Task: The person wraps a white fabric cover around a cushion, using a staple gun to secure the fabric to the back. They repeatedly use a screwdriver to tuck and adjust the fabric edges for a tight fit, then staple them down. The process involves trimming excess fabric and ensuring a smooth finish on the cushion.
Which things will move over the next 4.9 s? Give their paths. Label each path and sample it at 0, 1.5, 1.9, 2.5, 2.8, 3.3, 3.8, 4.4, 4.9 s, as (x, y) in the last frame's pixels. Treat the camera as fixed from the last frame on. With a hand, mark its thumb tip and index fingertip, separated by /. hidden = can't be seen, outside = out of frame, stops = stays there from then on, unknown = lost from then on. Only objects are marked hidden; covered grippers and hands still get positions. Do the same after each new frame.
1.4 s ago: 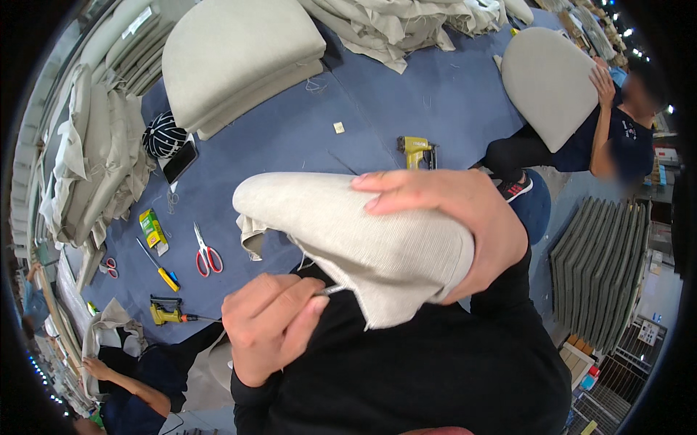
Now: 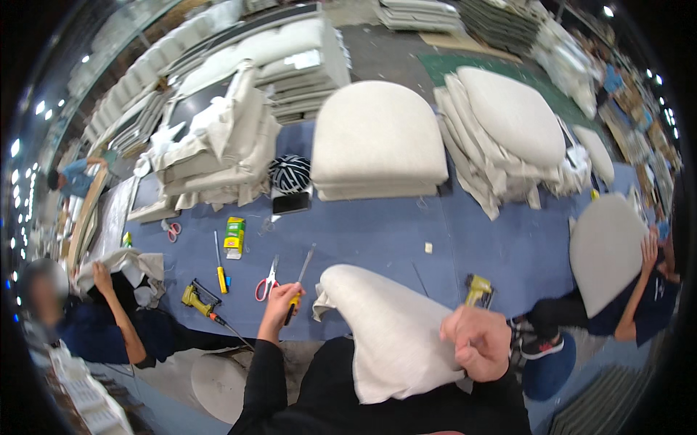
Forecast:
cushion with loose off-white fabric cover: (390, 332) (390, 332) (390, 332) (390, 332) (390, 332) (390, 332) (390, 332) (402, 335) (404, 325)
yellow-handled screwdriver: (298, 285) hidden (328, 271) stops
thin dark metal rod: (419, 279) (419, 279) (419, 279) (419, 279) (433, 280) (460, 279) (440, 322) (458, 256) (451, 248)
left hand: (298, 286)/(303, 296) (316, 291)/(314, 289) (299, 236)/(296, 236) (413, 276)/(415, 274) (413, 281)/(420, 280) (445, 275)/(449, 273) (432, 318)/(437, 317) (354, 385)/(382, 322) (369, 337)/(397, 290)

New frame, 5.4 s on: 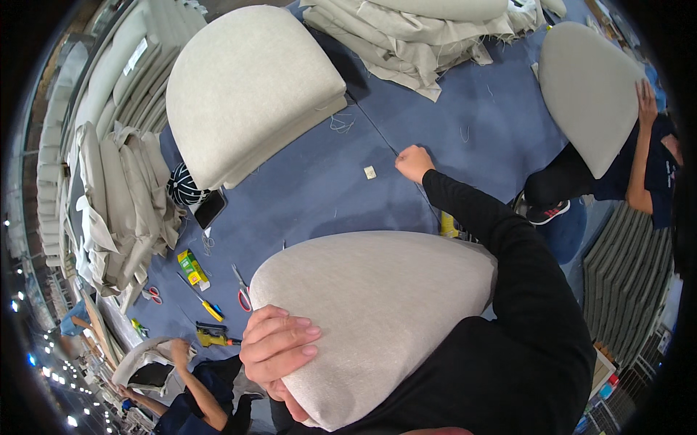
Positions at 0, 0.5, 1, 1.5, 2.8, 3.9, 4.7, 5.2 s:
cushion with loose off-white fabric cover: (368, 313) (368, 315) (370, 317) (354, 315) (346, 247) (382, 395) stops
thin dark metal rod: (393, 152) (392, 150) (386, 144) (357, 106) hidden (405, 300) (344, 233) (341, 185)
small tuft of white batting: hidden hidden hidden hidden hidden (419, 308) (420, 197) (445, 196)
left hand: (294, 424)/(312, 348) (301, 430)/(315, 354) (309, 433)/(320, 356) (284, 427)/(289, 356) (268, 329)/(219, 298) (347, 319)/(355, 269) (332, 315)/(359, 231) (346, 245)/(346, 194)
right hand: (399, 159)/(400, 161) (396, 155)/(398, 159) (389, 151)/(391, 152) (362, 125)/(366, 122) (465, 203)/(465, 197) (406, 274)/(364, 282) (412, 202)/(406, 160) (449, 188)/(425, 152)

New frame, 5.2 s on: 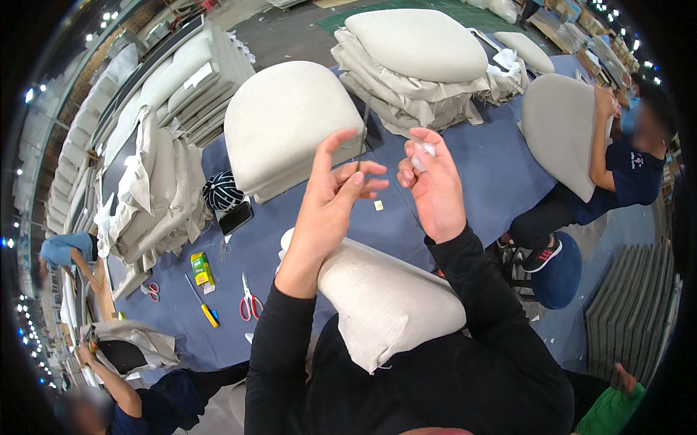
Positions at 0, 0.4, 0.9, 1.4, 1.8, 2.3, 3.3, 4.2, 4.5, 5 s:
cushion with loose off-white fabric cover: (381, 299) (381, 299) (381, 299) (381, 299) (381, 299) (401, 239) (364, 262) (368, 242) (379, 231) (339, 265)
thin dark metal rod: (363, 139) (387, 146) (397, 146) (415, 159) (439, 165) hidden hidden hidden (266, 286) (286, 287)
small tuft of white batting: (423, 157) (396, 150) (401, 159) (418, 174) (438, 180) (423, 148) hidden hidden hidden hidden
left hand: (362, 174)/(365, 148) (392, 160)/(384, 154) (404, 165)/(394, 159) (415, 171)/(411, 169) (430, 178)/(427, 174) (419, 152)/(426, 125) (387, 254)/(375, 229) (301, 255)/(303, 252) (268, 292)/(268, 292) (283, 290)/(280, 290)
right hand: (423, 147)/(409, 133) (424, 142)/(394, 121) (417, 156)/(410, 145) (432, 168)/(426, 165) (482, 183)/(485, 173) (439, 289)/(457, 210) (406, 212)/(413, 204) (433, 196)/(432, 192) (434, 195)/(431, 189) (422, 303)/(418, 285)

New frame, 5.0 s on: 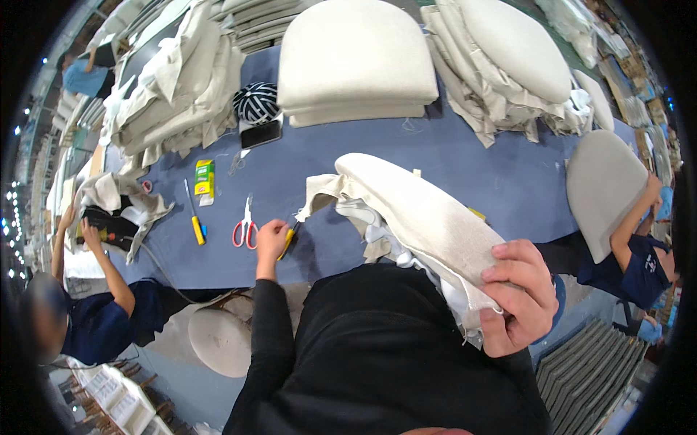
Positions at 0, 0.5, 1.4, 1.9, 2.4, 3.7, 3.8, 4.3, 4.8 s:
cushion with loose off-white fabric cover: (414, 231) (422, 229) (466, 209) (430, 206) (448, 203) (447, 204) (448, 202) (447, 208) (443, 246)
yellow-handled screwdriver: (290, 237) (290, 237) (287, 241) (416, 236) (435, 231) (443, 228) (435, 237) (443, 238) (379, 292)
thin dark metal rod: (292, 222) (323, 154) hidden hidden hidden hidden hidden hidden hidden
left hand: (287, 225)/(284, 223) (313, 162)/(313, 159) (286, 246)/(280, 237) (376, 254)/(379, 241) (397, 248)/(399, 229) (399, 252)/(411, 229) (393, 260)/(406, 236) (403, 263)/(420, 237) (371, 303)/(383, 278)
right hand: (481, 303)/(486, 283) (496, 308)/(498, 285) (554, 198)/(547, 195) (519, 173)/(515, 170) (521, 190)/(517, 181) (527, 199)/(521, 191) (533, 191)/(525, 184) (529, 200)/(520, 187) (484, 323)/(510, 257)

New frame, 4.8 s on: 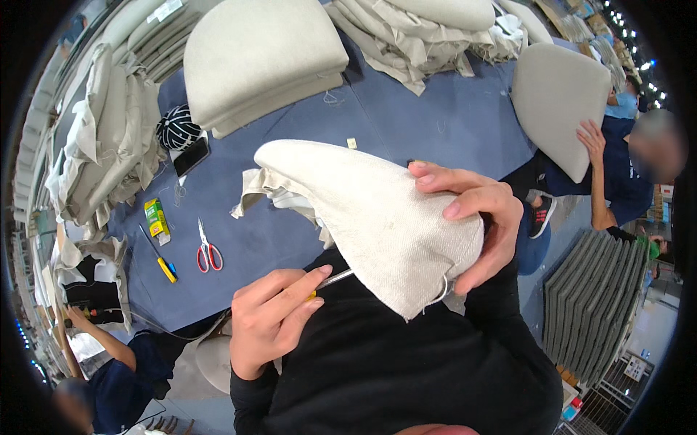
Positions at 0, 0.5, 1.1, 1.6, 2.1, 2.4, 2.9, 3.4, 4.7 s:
cushion with loose off-white fabric cover: (376, 217) (364, 235) (356, 243) (356, 243) (360, 241) (379, 233) (375, 227) (344, 283) (340, 177)
yellow-handled screwdriver: (327, 283) (337, 273) (316, 277) (323, 272) (331, 263) (315, 259) (263, 256) hidden (225, 242)
left hand: (318, 299)/(320, 270) (305, 308)/(313, 278) (298, 317)/(294, 286) (302, 314)/(303, 284) (304, 310)/(302, 276) (261, 294)/(266, 270) (245, 234)/(244, 227) (386, 205)/(406, 136) (270, 240)/(257, 229)
right hand: (445, 290)/(445, 214) (432, 310)/(431, 248) (419, 318)/(424, 244) (417, 318)/(424, 239) (413, 311)/(429, 220) (428, 296)/(471, 192) (434, 264)/(424, 148) (461, 231)/(404, 176) (479, 171)/(469, 133)

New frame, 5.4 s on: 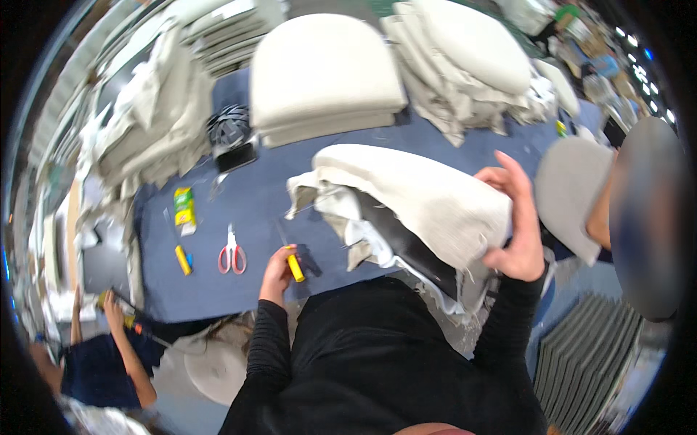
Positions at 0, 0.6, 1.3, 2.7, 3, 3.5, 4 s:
cushion with loose off-white fabric cover: (408, 217) (377, 212) (382, 198) (420, 288) stops
yellow-handled screwdriver: (290, 253) (248, 244) (290, 245) (290, 245) hidden hidden hidden
larger piece of white batting: hidden hidden hidden (481, 176) (512, 185) (453, 165) (457, 148)
left hand: (291, 251)/(292, 247) (286, 252)/(277, 243) (372, 239)/(362, 230) (447, 193)/(457, 167) (462, 212)/(505, 167) (457, 167)/(457, 158) (463, 139)/(460, 131)
right hand: (479, 258)/(495, 150) (482, 189)/(473, 105) (449, 113)/(440, 65) (488, 293)/(471, 212) (507, 173)/(478, 157) (452, 188)/(446, 188) (488, 180)/(471, 165)

